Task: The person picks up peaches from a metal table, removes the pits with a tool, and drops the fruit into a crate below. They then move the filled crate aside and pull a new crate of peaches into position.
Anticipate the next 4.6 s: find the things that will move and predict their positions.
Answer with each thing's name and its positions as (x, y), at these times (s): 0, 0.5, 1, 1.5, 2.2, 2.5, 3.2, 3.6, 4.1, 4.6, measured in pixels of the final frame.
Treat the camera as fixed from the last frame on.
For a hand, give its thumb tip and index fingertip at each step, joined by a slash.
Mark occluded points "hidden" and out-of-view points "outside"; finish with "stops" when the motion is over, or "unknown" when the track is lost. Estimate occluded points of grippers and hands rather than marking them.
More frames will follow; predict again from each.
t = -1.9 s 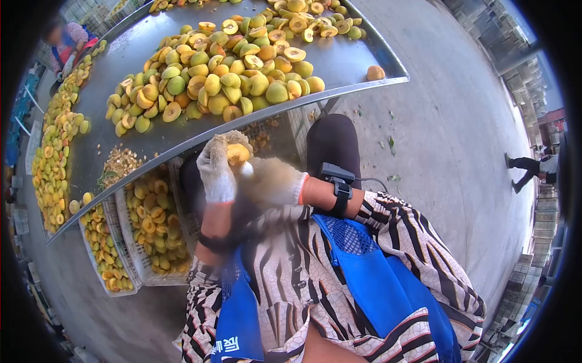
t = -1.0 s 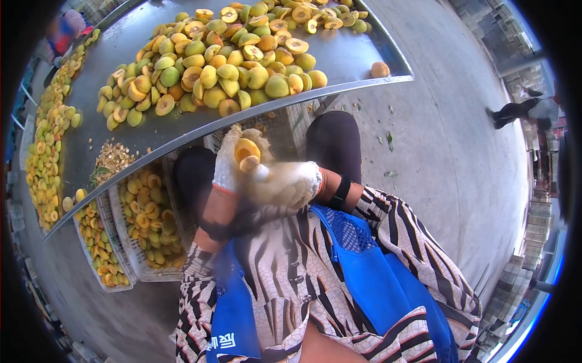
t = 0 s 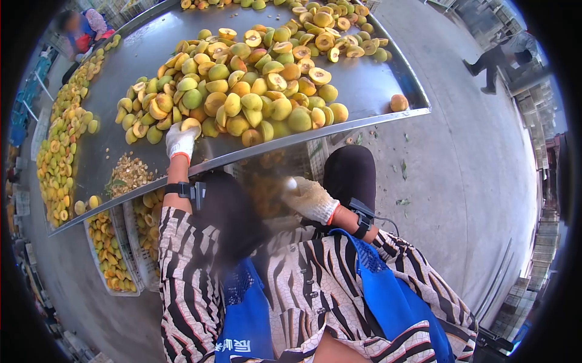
metal pitting tool with white collar: (290, 183) (258, 179) (258, 184) (268, 194) (268, 197) (267, 200) (285, 182) (287, 185) (267, 175) (258, 182)
yellow peach half: (190, 128) (219, 176) (247, 189) (265, 190) (263, 191) (263, 193) hidden hidden hidden hidden
yellow-green peach half: (210, 127) (210, 127) (210, 127) (210, 127) (210, 127) (210, 127) (210, 127) (215, 104) (224, 164) (244, 178)
left hand: (198, 126)/(186, 123) (195, 158)/(215, 148) (222, 162)/(246, 161) (243, 163)/(263, 168) (241, 163)/(261, 167) (247, 163)/(268, 173) (150, 207)/(139, 202) (226, 115)/(218, 101) (205, 156)/(222, 146) (219, 160)/(242, 160)
right hand: (285, 196)/(288, 192) (261, 194)/(265, 181) (267, 197)/(265, 186) (268, 209)/(269, 202) (265, 213)/(266, 208) (271, 220)/(266, 219) (281, 204)/(282, 204) (282, 217)/(280, 202) (266, 192)/(269, 185) (263, 197)/(265, 183)

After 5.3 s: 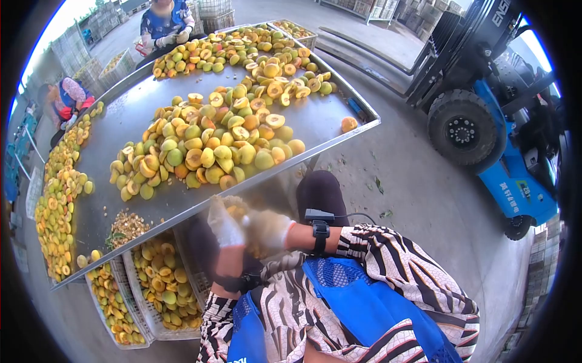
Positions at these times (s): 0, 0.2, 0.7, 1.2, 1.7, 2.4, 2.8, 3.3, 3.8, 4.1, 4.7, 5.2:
metal pitting tool with white collar: (246, 219) (247, 222) (249, 224) (256, 228) (256, 221) (263, 224) (263, 224) (264, 209) (246, 216) (251, 218) (255, 230) (260, 240)
yellow-green peach half: (236, 211) (237, 211) (239, 216) (219, 219) hidden hidden hidden hidden hidden hidden hidden hidden
green-skinned peach half: (146, 191) (146, 191) (146, 191) (146, 191) (146, 191) (170, 189) (170, 197) (215, 201) (231, 214) (236, 220) (244, 222) (247, 227)
left hand: (212, 196)/(228, 199) (216, 196)/(234, 199) (218, 196)/(238, 208) (194, 202)/(215, 204) (174, 209)/(165, 202) (175, 189)/(168, 184) (154, 198)/(169, 189) (197, 195)/(211, 186) (211, 198)/(232, 194) (215, 197)/(240, 199) (223, 202)/(247, 207) (223, 202)/(252, 211)
right hand: (250, 234)/(246, 222) (243, 234)/(242, 228) (247, 238)/(244, 233) (264, 243)/(263, 241) (254, 232)/(254, 228) (262, 235)/(262, 230) (261, 237)/(261, 231) (261, 222)/(263, 214) (256, 224)/(254, 217) (265, 225)/(259, 217) (259, 243)/(256, 240) (268, 257)/(264, 255)

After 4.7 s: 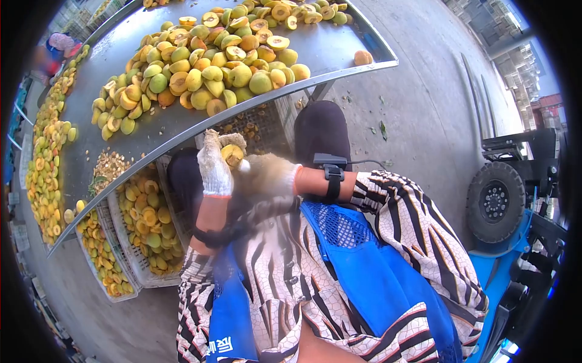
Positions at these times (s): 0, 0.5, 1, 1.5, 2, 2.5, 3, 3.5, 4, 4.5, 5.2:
metal pitting tool with white collar: (244, 165) (249, 178) (247, 160) (251, 159) (251, 156) (230, 153) (244, 155) (245, 163) (239, 163) stops
green-skinned peach half: (232, 155) (233, 163) (146, 202) hidden hidden hidden hidden hidden hidden hidden hidden
yellow peach half: (186, 100) (186, 100) (186, 100) (184, 94) (162, 129) (212, 154) (228, 157) (233, 154) (227, 156) stops
left hand: (207, 131)/(236, 137) (207, 131)/(241, 142) (129, 188)/(136, 182) (187, 95)/(180, 94) (147, 121)/(163, 114) (186, 129)/(212, 129) (201, 130)/(225, 135) (209, 131)/(230, 136) (205, 134)/(222, 134) (200, 134)/(226, 134) (201, 131)/(221, 148)
right hand: (248, 181)/(245, 177) (257, 200)/(253, 196) (252, 172)/(251, 166) (250, 173)/(252, 167) (245, 170)/(246, 161) (239, 163)/(238, 151) (253, 162)/(254, 154) (241, 178)/(242, 171) (237, 179)/(239, 175) (234, 189)/(238, 184) (241, 189)/(242, 186)

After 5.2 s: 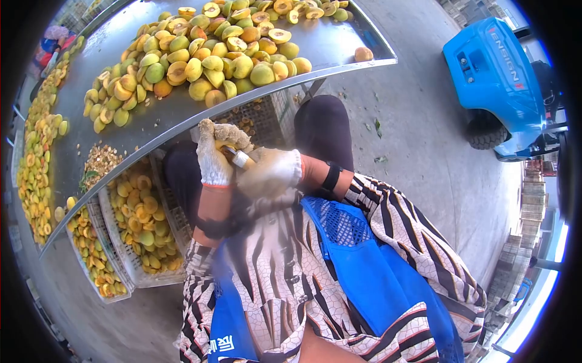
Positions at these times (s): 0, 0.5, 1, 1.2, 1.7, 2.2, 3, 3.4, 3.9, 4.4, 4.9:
metal pitting tool with white collar: (241, 159) (246, 156) (253, 139) (271, 133) (305, 107) (317, 121) (260, 154) (272, 140) (274, 136) (250, 154) (252, 160)
yellow peach half: (226, 148) (149, 184) hidden hidden hidden hidden hidden hidden hidden hidden hidden
yellow peach half: (193, 70) (193, 70) (193, 70) (189, 66) (292, 109) (260, 123) (242, 151) (260, 155) (229, 147) (235, 154) (243, 151)
left hand: (202, 121)/(223, 139) (126, 170)/(136, 165) (195, 70)/(178, 61) (194, 66)/(181, 61) (277, 119)/(274, 86) (241, 99)/(259, 100) (220, 132)/(239, 124) (265, 142)/(268, 130) (202, 130)/(224, 124) (209, 134)/(228, 127) (220, 131)/(237, 132)
right hand: (243, 183)/(244, 180) (252, 169)/(250, 164) (263, 152)/(258, 145) (277, 147)/(274, 139) (292, 123)/(293, 108) (308, 132)/(313, 123) (267, 169)/(268, 156) (266, 152)/(269, 145) (272, 153)/(279, 142) (257, 172)/(260, 159) (257, 177)/(256, 162)

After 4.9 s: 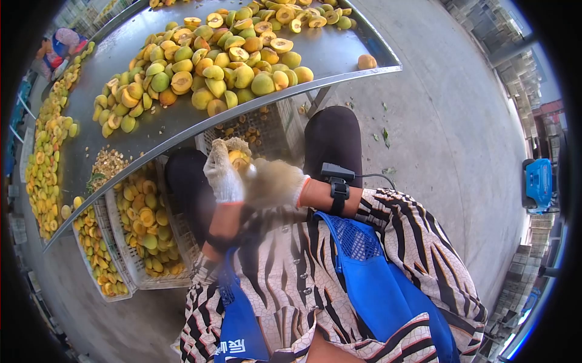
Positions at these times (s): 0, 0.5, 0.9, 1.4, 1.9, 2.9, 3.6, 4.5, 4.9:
metal pitting tool with white collar: (250, 170) (247, 171) (244, 175) (242, 179) (245, 185) (250, 153) (211, 128) (204, 137) (213, 168)
yellow peach half: (238, 161) (237, 162) (232, 164) (232, 164) (221, 174) hidden hidden hidden hidden
yellow-green peach with orange flesh: (202, 98) (202, 98) (202, 98) (202, 98) (202, 98) (195, 99) (201, 139) (192, 148) (205, 174)
left hand: (217, 141)/(234, 142) (216, 142)/(233, 143) (211, 144)/(235, 146) (207, 145)/(232, 145) (200, 152)/(223, 153) (200, 100)/(186, 92) (175, 133)/(199, 125) (173, 131)/(200, 124) (199, 144)/(220, 137)
right hand: (255, 186)/(254, 171) (249, 190)/(248, 177) (243, 197)/(244, 193) (237, 198)/(241, 194) (250, 202)/(251, 200) (247, 165)/(249, 159) (197, 164)/(205, 120) (195, 169)/(191, 131) (214, 198)/(196, 159)

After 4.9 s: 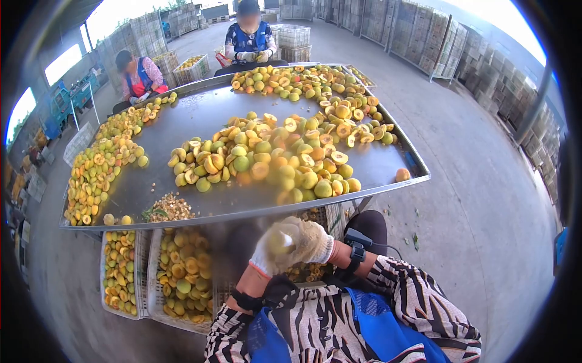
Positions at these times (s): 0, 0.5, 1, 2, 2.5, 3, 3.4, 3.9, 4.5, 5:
metal pitting tool with white collar: (286, 240) (295, 181) (305, 232) (304, 244) (299, 241) (297, 241) (304, 245) (301, 249) (301, 248) (302, 254)
yellow-green peach with orange flesh: (276, 243) (243, 229) (269, 229) (294, 238) (287, 235) (289, 236) (293, 238) (294, 240) (294, 239) (298, 244)
left hand: (274, 222)/(291, 221) (224, 217)/(246, 215) (255, 215)/(271, 210) (285, 222)/(296, 222) (278, 219)/(293, 221) (280, 221)/(293, 221) (288, 223)/(297, 226) (290, 227)/(297, 229) (288, 223)/(299, 226) (294, 229)/(304, 234)
right hand: (281, 260)/(276, 231) (288, 197)/(294, 185) (299, 243)/(306, 234) (305, 258)/(309, 249) (299, 256)/(303, 250) (299, 256)/(301, 249) (306, 259)/(308, 253) (299, 260)/(300, 259) (298, 261)/(296, 259) (301, 268)/(298, 273)

